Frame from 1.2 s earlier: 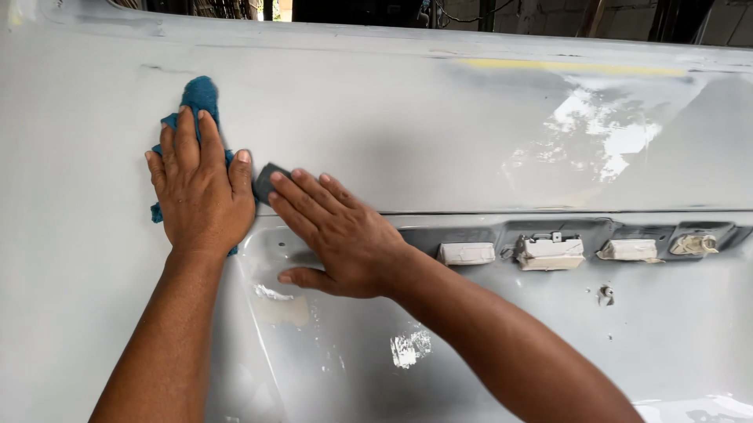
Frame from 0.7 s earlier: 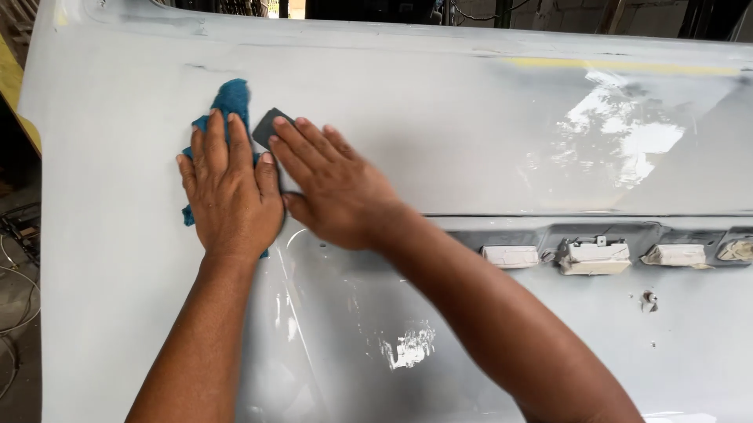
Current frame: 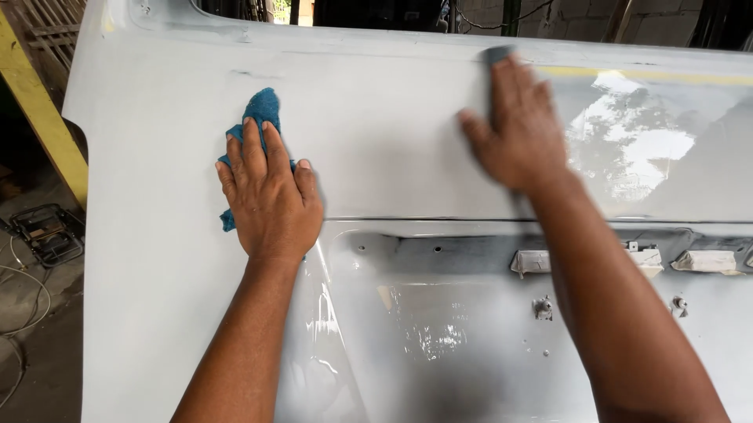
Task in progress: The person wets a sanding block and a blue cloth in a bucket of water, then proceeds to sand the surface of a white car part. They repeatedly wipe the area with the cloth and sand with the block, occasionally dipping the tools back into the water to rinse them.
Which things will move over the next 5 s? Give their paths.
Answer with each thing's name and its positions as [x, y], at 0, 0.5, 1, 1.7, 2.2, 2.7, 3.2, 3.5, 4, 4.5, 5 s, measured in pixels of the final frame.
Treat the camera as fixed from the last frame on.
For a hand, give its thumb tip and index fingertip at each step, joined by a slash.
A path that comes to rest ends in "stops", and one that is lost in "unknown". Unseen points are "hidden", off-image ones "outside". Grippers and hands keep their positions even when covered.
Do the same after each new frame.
blue cloth: [259, 146] [259, 146] [256, 142] [250, 144] [457, 104] [323, 90] [667, 151] [426, 120] [274, 129] [267, 138] [268, 140]
dark gray sanding block: [501, 71] [407, 103] [318, 115] [353, 190] [634, 124] [601, 157] outside [700, 140] [584, 113] [383, 110] [391, 136]
left hand: [301, 164]/[264, 127] [300, 166]/[264, 127] [294, 162]/[262, 122] [290, 165]/[252, 125] [496, 136]/[472, 78] [377, 90]/[329, 57] [701, 195]/[704, 145] [464, 150]/[438, 104] [316, 149]/[276, 111] [309, 157]/[274, 118] [308, 161]/[274, 119]
right hand: [447, 124]/[479, 59] [398, 167]/[410, 103] [310, 174]/[316, 117] [356, 260]/[376, 183] [606, 155]/[644, 114] [603, 198]/[610, 154] [730, 175]/outside [640, 179]/[705, 133] [533, 167]/[584, 109] [381, 181]/[390, 110] [387, 202]/[392, 130]

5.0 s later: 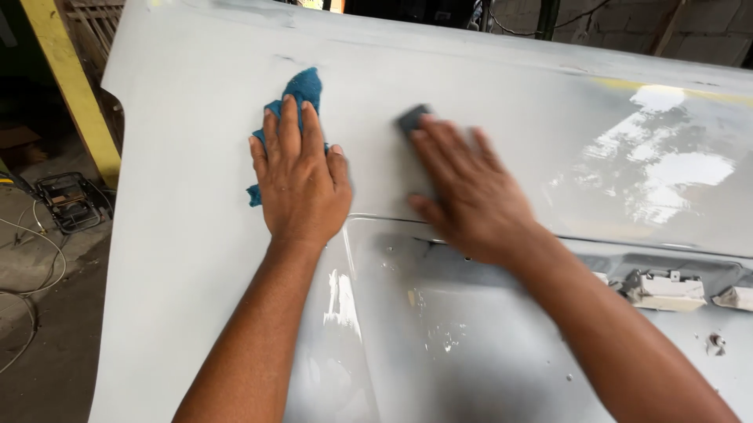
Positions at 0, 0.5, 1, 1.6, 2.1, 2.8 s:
blue cloth: [294, 125] [293, 122] [288, 123] [287, 123] [293, 126] [360, 124]
dark gray sanding block: [419, 128] [372, 162] [372, 173] [442, 149] [391, 153] [569, 198]
left hand: [332, 148]/[301, 103] [327, 147]/[301, 105] [323, 145]/[297, 103] [319, 144]/[293, 104] [325, 146]/[300, 105] [415, 149]/[378, 103]
right hand: [410, 195]/[420, 123] [381, 230]/[365, 163] [384, 236]/[370, 170] [456, 210]/[449, 152] [389, 241]/[397, 161] [552, 249]/[568, 195]

